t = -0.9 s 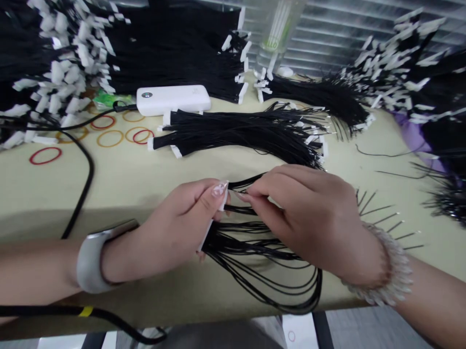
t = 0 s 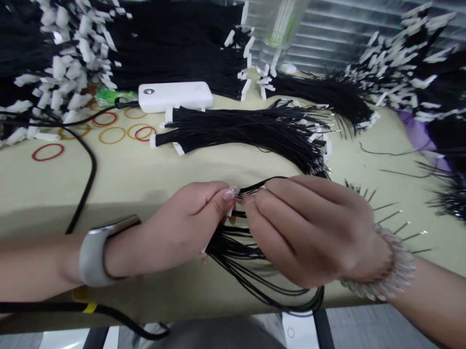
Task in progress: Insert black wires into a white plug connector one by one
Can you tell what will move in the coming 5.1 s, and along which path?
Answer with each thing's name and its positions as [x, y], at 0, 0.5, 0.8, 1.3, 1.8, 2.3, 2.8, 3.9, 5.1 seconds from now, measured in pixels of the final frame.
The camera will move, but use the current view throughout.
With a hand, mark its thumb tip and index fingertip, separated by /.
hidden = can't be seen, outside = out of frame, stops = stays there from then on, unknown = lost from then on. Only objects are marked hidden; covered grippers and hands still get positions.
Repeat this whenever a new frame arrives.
black wire harness with white plug connectors: [246, 242] [251, 244] [252, 245] [263, 223] [247, 237] [256, 232] [267, 230] [261, 232] [253, 242]
left hand: [238, 190]/[223, 220] [239, 190]/[227, 220] [239, 190]/[229, 219] [215, 167]/[219, 184] [224, 175]/[220, 200] [226, 177]/[223, 201] [228, 183]/[223, 208] [227, 183]/[220, 209] [236, 197]/[223, 222]
right hand: [252, 222]/[251, 217] [262, 216]/[258, 218] [253, 212]/[255, 220] [310, 210]/[356, 211] [243, 224]/[248, 234] [274, 208]/[277, 216] unknown

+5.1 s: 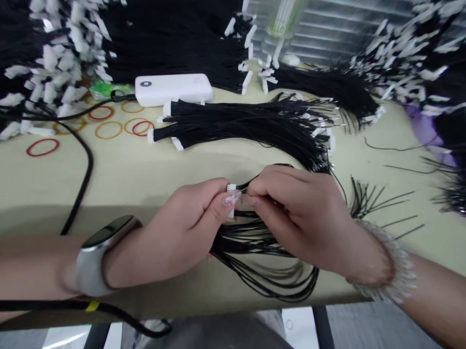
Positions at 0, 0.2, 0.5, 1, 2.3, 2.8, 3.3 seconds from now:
black wire harness with white plug connectors: [255, 240] [256, 236] [264, 222] [254, 225] [235, 231] [265, 215] [266, 218]
left hand: [237, 194]/[223, 219] [235, 185]/[224, 213] [219, 163]/[223, 183] [220, 169]/[221, 191] [224, 178]/[217, 205] [224, 176]/[222, 199] [223, 178]/[223, 197]
right hand: [256, 201]/[254, 208] [261, 191]/[263, 194] [286, 192]/[333, 167] unknown

